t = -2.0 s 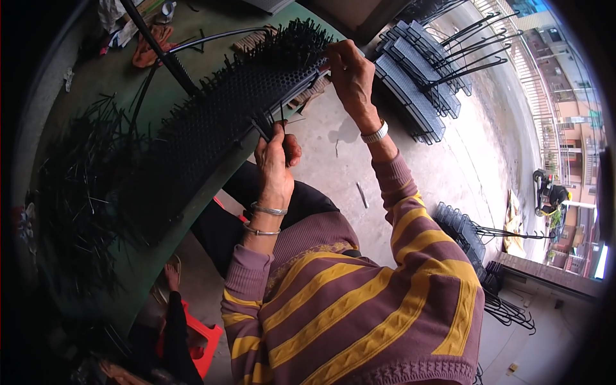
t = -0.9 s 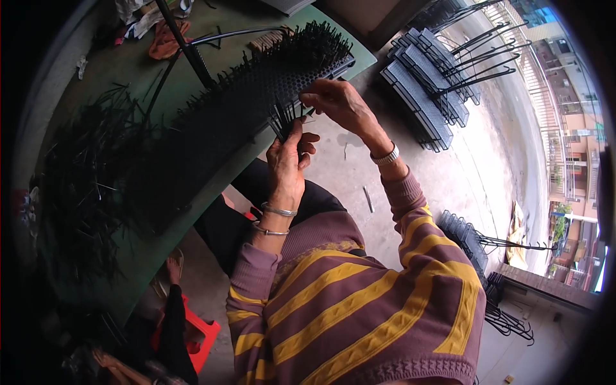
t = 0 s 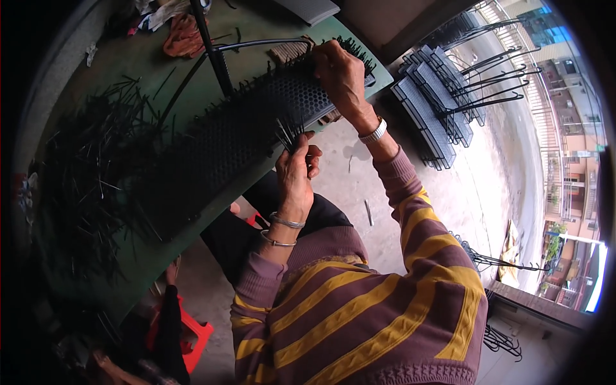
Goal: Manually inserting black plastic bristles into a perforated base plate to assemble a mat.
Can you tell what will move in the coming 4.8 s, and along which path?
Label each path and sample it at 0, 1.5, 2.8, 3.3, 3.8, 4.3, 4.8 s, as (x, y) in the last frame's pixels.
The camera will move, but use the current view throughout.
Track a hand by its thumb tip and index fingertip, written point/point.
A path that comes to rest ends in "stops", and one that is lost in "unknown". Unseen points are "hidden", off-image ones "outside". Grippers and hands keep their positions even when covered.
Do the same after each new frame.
small bunch of black plastic bristles: (291, 134) (292, 132) (293, 138) (295, 136) (305, 135) (292, 139) (296, 136)
left hand: (303, 134)/(312, 134) (306, 132)/(315, 132) (303, 135)/(311, 134) (305, 132)/(312, 131) (315, 137)/(327, 136) (305, 134)/(315, 132) (308, 136)/(318, 135)
right hand: (319, 52)/(317, 50) (309, 111)/(309, 116) (312, 61)/(316, 59) (318, 77)/(314, 67) (316, 104)/(311, 105) (330, 90)/(328, 91) (334, 57)/(334, 56)

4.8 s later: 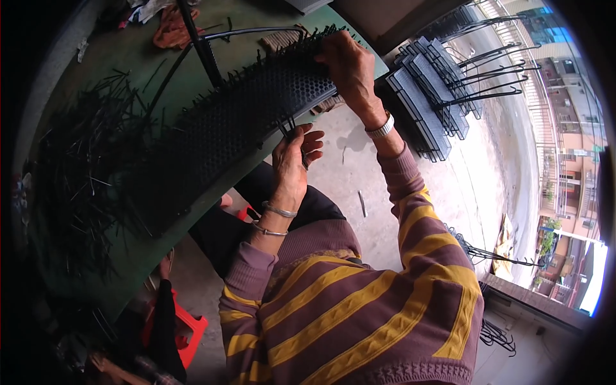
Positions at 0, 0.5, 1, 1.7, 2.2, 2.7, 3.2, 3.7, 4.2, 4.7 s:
left hand: (300, 127)/(310, 126) (300, 126)/(309, 125) (298, 126)/(307, 125) (298, 122)/(308, 121) (309, 126)/(318, 121) (298, 125)/(305, 124) (296, 126)/(309, 129) (297, 124)/(309, 126) (298, 122)/(314, 131) (285, 125)/(296, 129)
right hand: (327, 46)/(327, 45) (327, 45)/(326, 46) (313, 56)/(311, 51) (313, 61)/(308, 51) (314, 100)/(308, 101) (341, 53)/(340, 54) (337, 56)/(335, 54) (319, 55)/(323, 55) (325, 72)/(322, 61) (355, 62)/(353, 61)

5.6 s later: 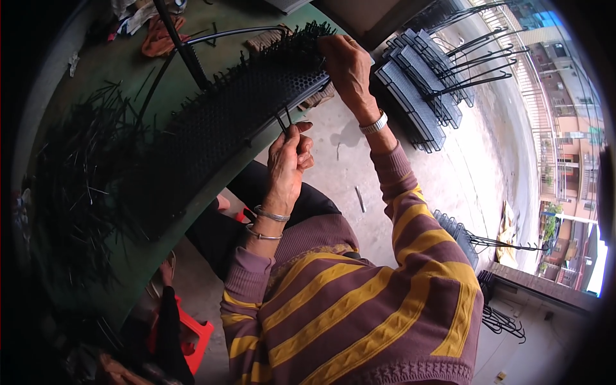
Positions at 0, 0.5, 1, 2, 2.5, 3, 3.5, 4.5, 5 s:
small bunch of black plastic bristles: (285, 120) (291, 114) (297, 114) (303, 117) (306, 118) (306, 118) (312, 122) (303, 125) (305, 127)
left hand: (294, 121)/(311, 126) (296, 120)/(316, 126) (301, 121)/(321, 128) (309, 125)/(327, 132) (312, 123)/(331, 128) (311, 124)/(332, 129) (316, 127)/(334, 137) (308, 126)/(330, 137) (311, 130)/(332, 140)
right hand: (328, 44)/(326, 41) (322, 55)/(317, 50) (312, 67)/(308, 59) (319, 57)/(315, 50) (320, 62)/(315, 54) (312, 99)/(307, 95) (313, 108)/(306, 109) (344, 58)/(339, 53) (339, 59)/(332, 55)

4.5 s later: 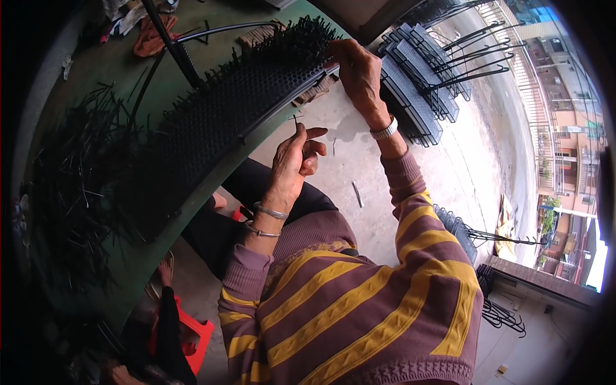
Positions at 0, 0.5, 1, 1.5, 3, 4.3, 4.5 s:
left hand: (302, 122)/(325, 132) (305, 126)/(327, 136) (305, 125)/(328, 137) (307, 126)/(329, 138) (290, 117)/(314, 123) (358, 111)/(364, 112) (325, 103)/(343, 112)
right hand: (338, 52)/(332, 47) (333, 54)/(325, 50) (321, 58)/(316, 50) (316, 56)/(313, 45) (316, 46)/(315, 42) (348, 126)/(344, 105) (362, 119)/(359, 109)

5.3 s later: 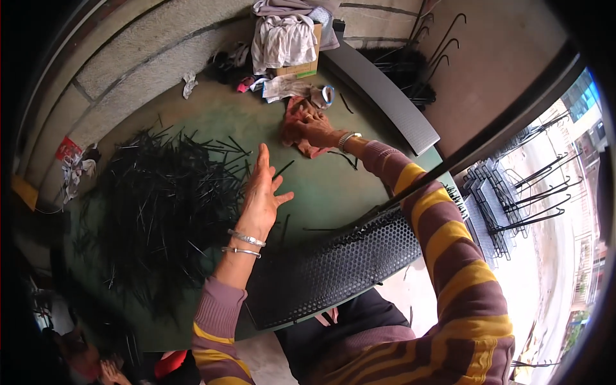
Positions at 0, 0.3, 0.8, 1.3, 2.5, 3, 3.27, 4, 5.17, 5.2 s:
orange rag: (304, 127) (286, 150) (264, 134) (297, 101) (273, 150) stops
large bunch of black plastic bristles: hidden hidden hidden hidden hidden hidden (228, 216) (199, 222) (212, 200) (207, 200)
left hand: (264, 144)/(260, 153) (270, 113)/(273, 115) (236, 113)/(261, 105) (302, 118)/(317, 125) (222, 249)/(235, 248) (222, 226)/(237, 231) (224, 210)/(232, 212) (222, 221)/(218, 222) (181, 190)/(203, 174) (174, 188)/(197, 170)
right hand: (300, 141)/(291, 124) (275, 125)/(276, 118) (270, 141)/(259, 121) (301, 97)/(299, 80) (213, 176)/(218, 169) (209, 187)/(217, 175) (221, 197)/(232, 188) (204, 227)/(205, 205) (204, 192)/(212, 187) (202, 192)/(209, 186)

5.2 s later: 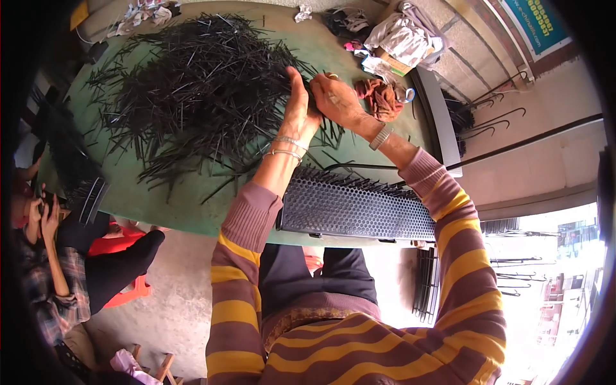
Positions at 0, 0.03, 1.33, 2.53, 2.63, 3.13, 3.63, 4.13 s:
large bunch of black plastic bristles: (310, 96) (309, 93) (224, 95) (233, 127) (227, 127) (226, 142) (195, 152) (194, 153)
left hand: (295, 69)/(318, 74) (295, 63)/(319, 67) (215, 68)/(221, 80) (256, 138)/(240, 129) (225, 134)/(231, 121) (242, 146)/(228, 137) (207, 141)/(204, 141) (193, 132)/(197, 137)
right hand: (311, 85)/(314, 88) (312, 84)/(316, 85) (322, 85)/(328, 87) (217, 142)/(238, 117) (208, 144)/(228, 111) (213, 147)/(220, 128) (244, 166)/(234, 164) (223, 146)/(219, 134)

